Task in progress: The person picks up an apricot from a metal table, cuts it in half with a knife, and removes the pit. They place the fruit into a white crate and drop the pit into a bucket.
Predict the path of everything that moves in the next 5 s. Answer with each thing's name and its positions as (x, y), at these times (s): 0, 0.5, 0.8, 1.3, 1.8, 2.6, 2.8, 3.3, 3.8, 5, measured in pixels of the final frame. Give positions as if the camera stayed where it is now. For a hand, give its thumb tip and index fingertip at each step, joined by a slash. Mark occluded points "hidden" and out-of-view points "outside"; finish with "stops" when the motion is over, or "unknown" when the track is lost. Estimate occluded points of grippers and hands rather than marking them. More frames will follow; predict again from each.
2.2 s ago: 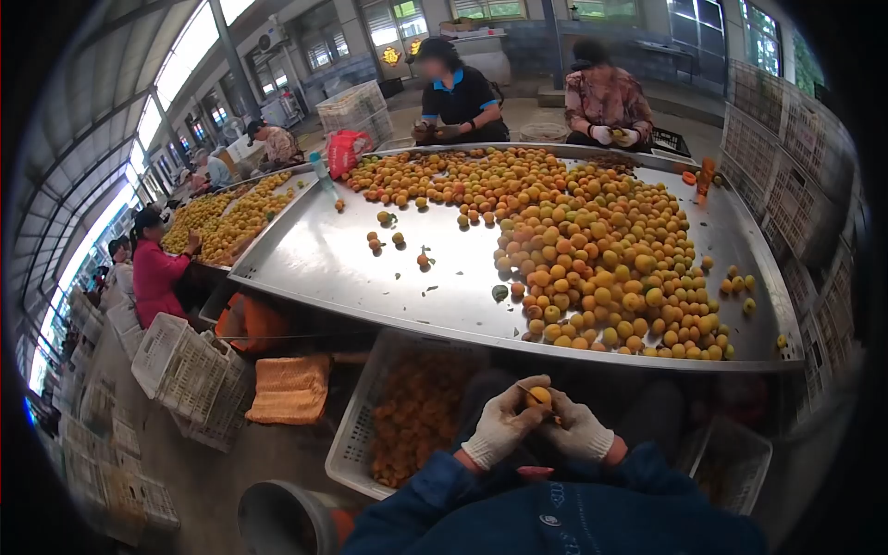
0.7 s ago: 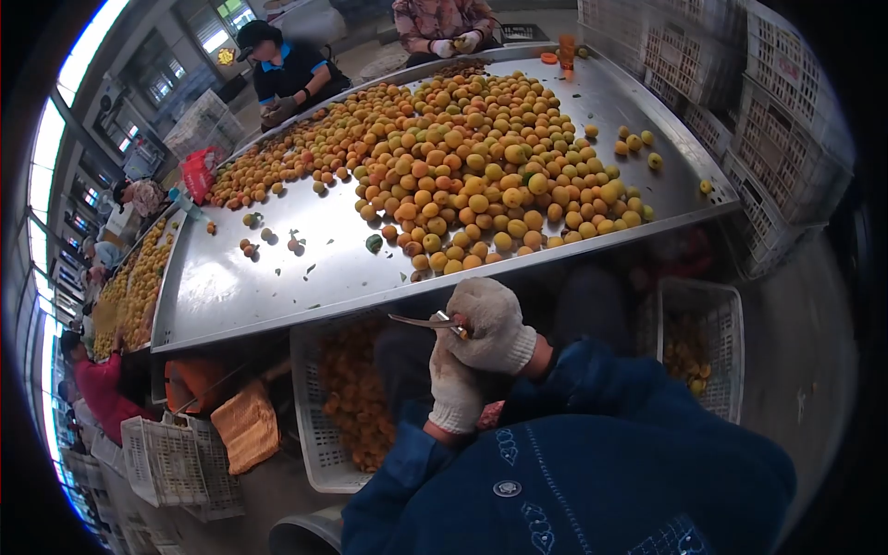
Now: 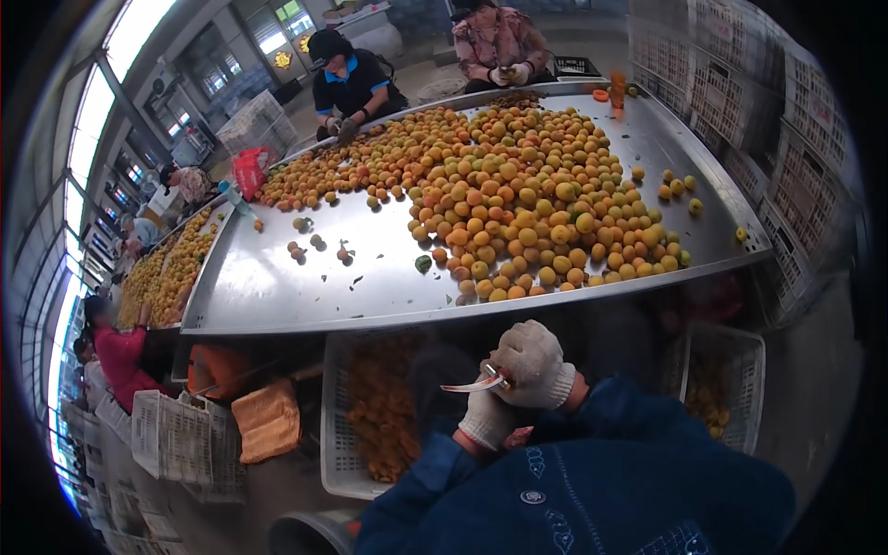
curved knife with red handle: (486, 383) (523, 344) (540, 325) (449, 273) (508, 285) (564, 287) (564, 288) (528, 326) (547, 296) (567, 288)
yellow-orange apricot: hidden (499, 360) (491, 363) (463, 367) (475, 364) (526, 361) (526, 363) (500, 329) hidden hidden
left hand: (484, 354)/(522, 347) (478, 346)/(505, 348) (464, 348)/(502, 350) (441, 355)/(476, 352) (461, 356)/(473, 342) (524, 353)/(532, 344) (510, 346)/(525, 343) (496, 325)/(505, 319) (390, 324)/(386, 315) (496, 277)/(489, 262)
right hand: (489, 370)/(501, 368) (503, 355)/(507, 334) (511, 339)/(505, 331) (422, 293)/(420, 281) (467, 293)/(464, 285) (548, 276)/(545, 293) (547, 279)/(542, 294) (512, 339)/(516, 322) (535, 310)/(536, 311) (564, 294)/(555, 303)

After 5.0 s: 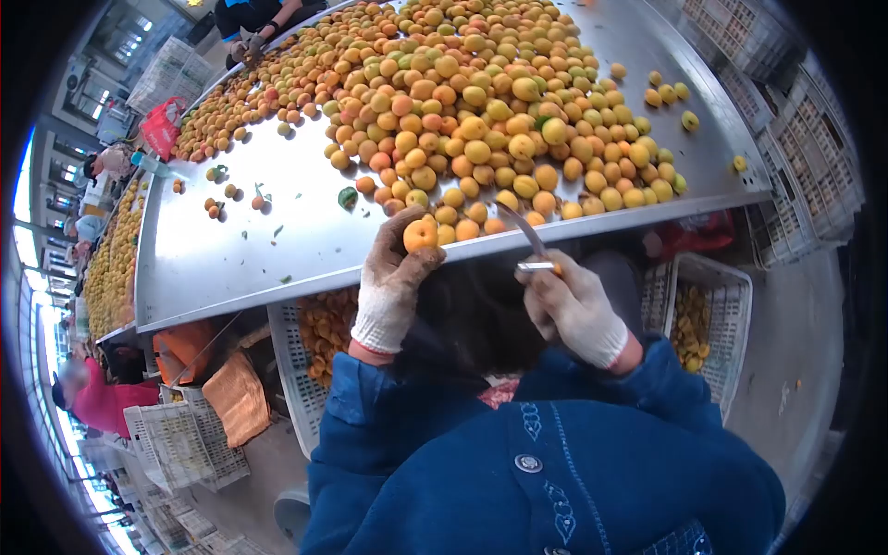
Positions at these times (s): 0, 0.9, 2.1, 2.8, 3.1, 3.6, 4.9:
curved knife with red handle: (540, 258) (508, 359) (496, 359) (491, 359) (486, 358) (491, 354) (496, 347)
yellow-orange apricot: (420, 237) (477, 371) (436, 361) (438, 355) (451, 347) (451, 344) (472, 341)
left hand: (431, 244)/(421, 213) (496, 386)/(485, 346) (435, 374)/(432, 330) (451, 374)/(435, 322) (420, 346)/(473, 325) (413, 332)/(474, 320) (438, 341)/(490, 319)
right hand: (536, 271)/(522, 278) (504, 382)/(504, 369) (491, 382)/(494, 368) (480, 387)/(494, 362) (469, 379)/(481, 352) (474, 372)/(488, 346) (480, 367)/(494, 345)

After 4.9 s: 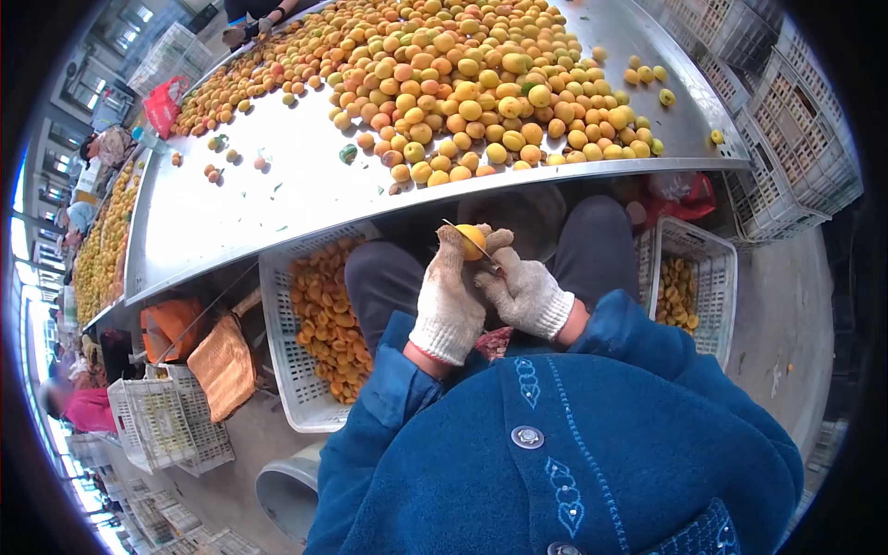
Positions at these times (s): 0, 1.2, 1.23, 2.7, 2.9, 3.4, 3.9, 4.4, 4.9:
curved knife with red handle: (491, 261) (499, 269) (504, 265) (558, 164) (557, 175) (556, 170) (564, 180) (522, 212) (520, 121)
yellow-orange apricot: (469, 241) (455, 249) (450, 249) (481, 270) (486, 273) (488, 272) (518, 274) (507, 254) (338, 234)
left hand: (437, 233)/(485, 227) (450, 247)/(462, 221) (445, 246)/(460, 220) (491, 273)/(490, 241) (494, 283)/(495, 248) (502, 278)/(500, 250) (520, 284)/(524, 254) (495, 225)/(516, 233) (344, 231)/(342, 217)
right hand: (476, 280)/(489, 262) (488, 297)/(486, 281) (491, 292)/(491, 273) (505, 185)/(503, 185) (499, 191)/(499, 178) (515, 169)/(512, 172) (544, 177)/(540, 195) (501, 223)/(502, 205) (500, 143)/(505, 137)

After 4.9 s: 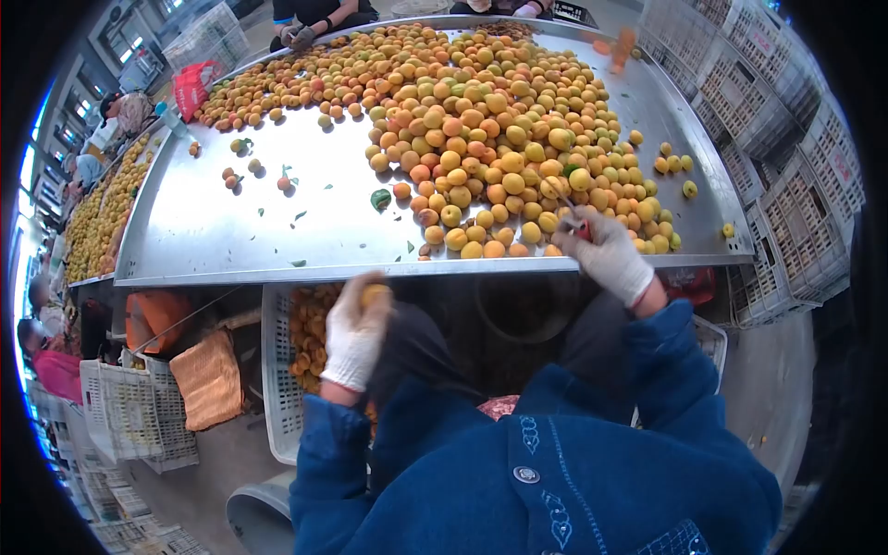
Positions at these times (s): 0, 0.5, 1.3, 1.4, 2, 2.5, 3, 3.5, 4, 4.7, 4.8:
curved knife with red handle: (576, 222) (464, 117) (470, 170) (484, 168) (494, 288) (520, 340) (505, 354) (508, 350) (537, 318) (510, 362) (510, 362)
orange apricot: hidden hidden hidden hidden (481, 315) (478, 342) (484, 352) (482, 361) (470, 336) stops
left hand: (382, 295)/(380, 279) (391, 292)/(388, 277) (422, 316)/(422, 299) (429, 321)/(428, 304) (485, 334)/(476, 287) (494, 361)/(478, 314) (498, 373)/(483, 334) (486, 378)/(474, 342) (486, 352)/(471, 319) (489, 360)/(473, 317) (489, 361)/(473, 318)
right hand: (554, 241)/(557, 233) (458, 137)/(473, 124) (469, 181)/(478, 170) (476, 182)/(487, 167) (506, 288)/(483, 331) (514, 362)/(505, 361) (500, 377)/(510, 363) (501, 368)/(508, 366) (528, 328)/(522, 337) (500, 386)/(516, 376) (498, 386)/(514, 378)

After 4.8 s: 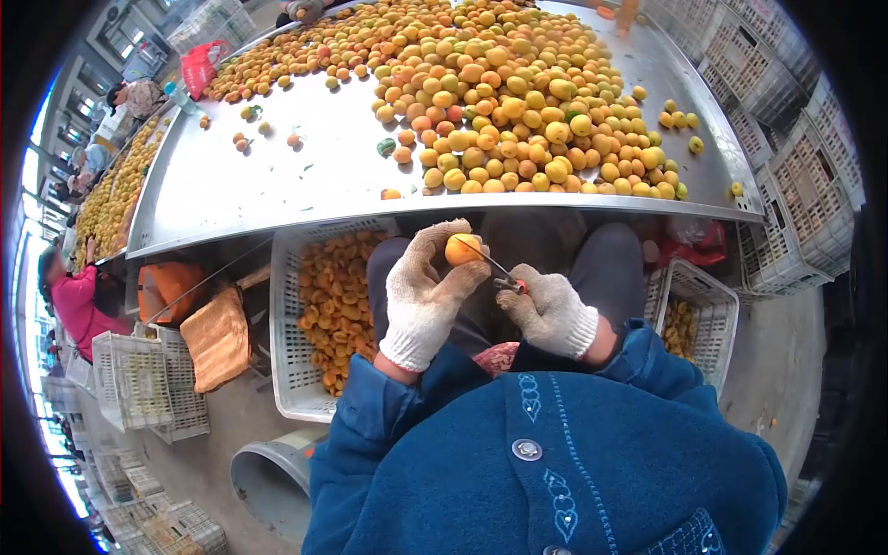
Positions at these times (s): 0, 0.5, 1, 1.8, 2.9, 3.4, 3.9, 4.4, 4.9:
curved knife with red handle: (508, 277) (500, 284) (496, 277) (492, 278) (495, 276) (499, 276) (498, 264) (476, 250) (495, 250)
orange apricot: (463, 250) (461, 257) (468, 250) (452, 246) (463, 248) (470, 245) (471, 246) (472, 254) (479, 260)
left hand: (483, 267)/(467, 226) (479, 270)/(465, 235) (449, 246)/(478, 228) (424, 235)/(460, 218) (436, 231)/(474, 221) (439, 231)/(487, 225) (439, 233)/(490, 231) (479, 251)/(485, 237) (496, 272)/(492, 236)
right hand: (495, 301)/(513, 296) (488, 308)/(503, 303) (484, 299)/(495, 275) (475, 293)/(491, 267) (479, 289)/(494, 273) (483, 289)/(495, 269) (487, 286)/(499, 275) (491, 286)/(489, 281) (501, 281)/(503, 259)

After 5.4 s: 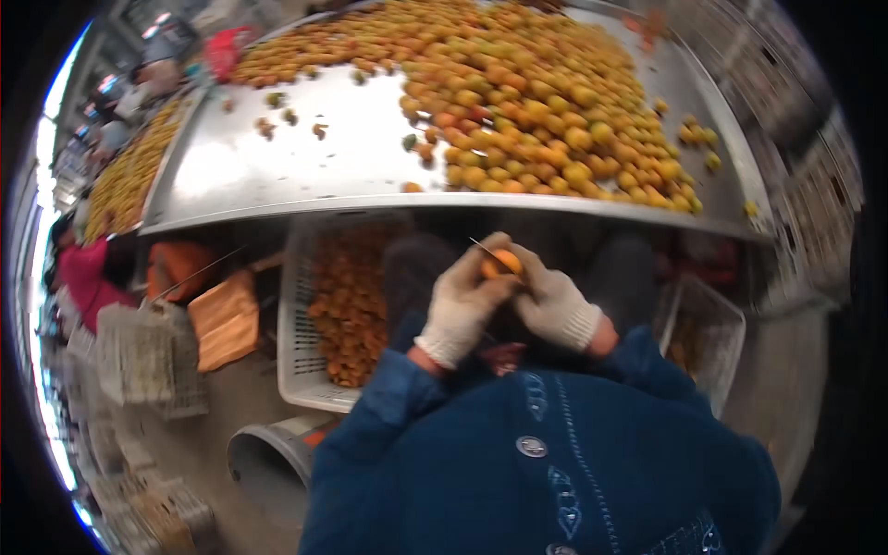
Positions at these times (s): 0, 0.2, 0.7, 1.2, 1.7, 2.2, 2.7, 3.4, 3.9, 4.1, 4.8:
curved knife with red handle: (497, 259) (521, 261) (553, 246) (578, 227) (613, 171) (595, 215) (590, 215) (596, 201) (591, 202) (584, 198) (581, 207)
orange apricot: (501, 265) (504, 263) (489, 251) (475, 246) (500, 264) (511, 279) (523, 281) (520, 285) (522, 291) (528, 298) hidden
left hand: (509, 279)/(506, 240) (513, 280)/(509, 239) (493, 248)/(500, 234) (478, 243)/(486, 231) (516, 267)/(517, 247) (529, 285)/(529, 266) (539, 286)/(537, 273) (538, 290)/(538, 279) (540, 293)/(542, 282) (547, 307)/(548, 292) (548, 304)/(548, 291)
right hand: (514, 289)/(511, 241) (515, 282)/(516, 239) (538, 261)/(533, 243) (562, 242)/(582, 211) (574, 165)/(575, 158) (534, 216)/(548, 188) (545, 215)/(546, 200) (561, 199)/(556, 189) (551, 204)/(546, 199) (555, 197)/(550, 199) (557, 198)/(560, 217)

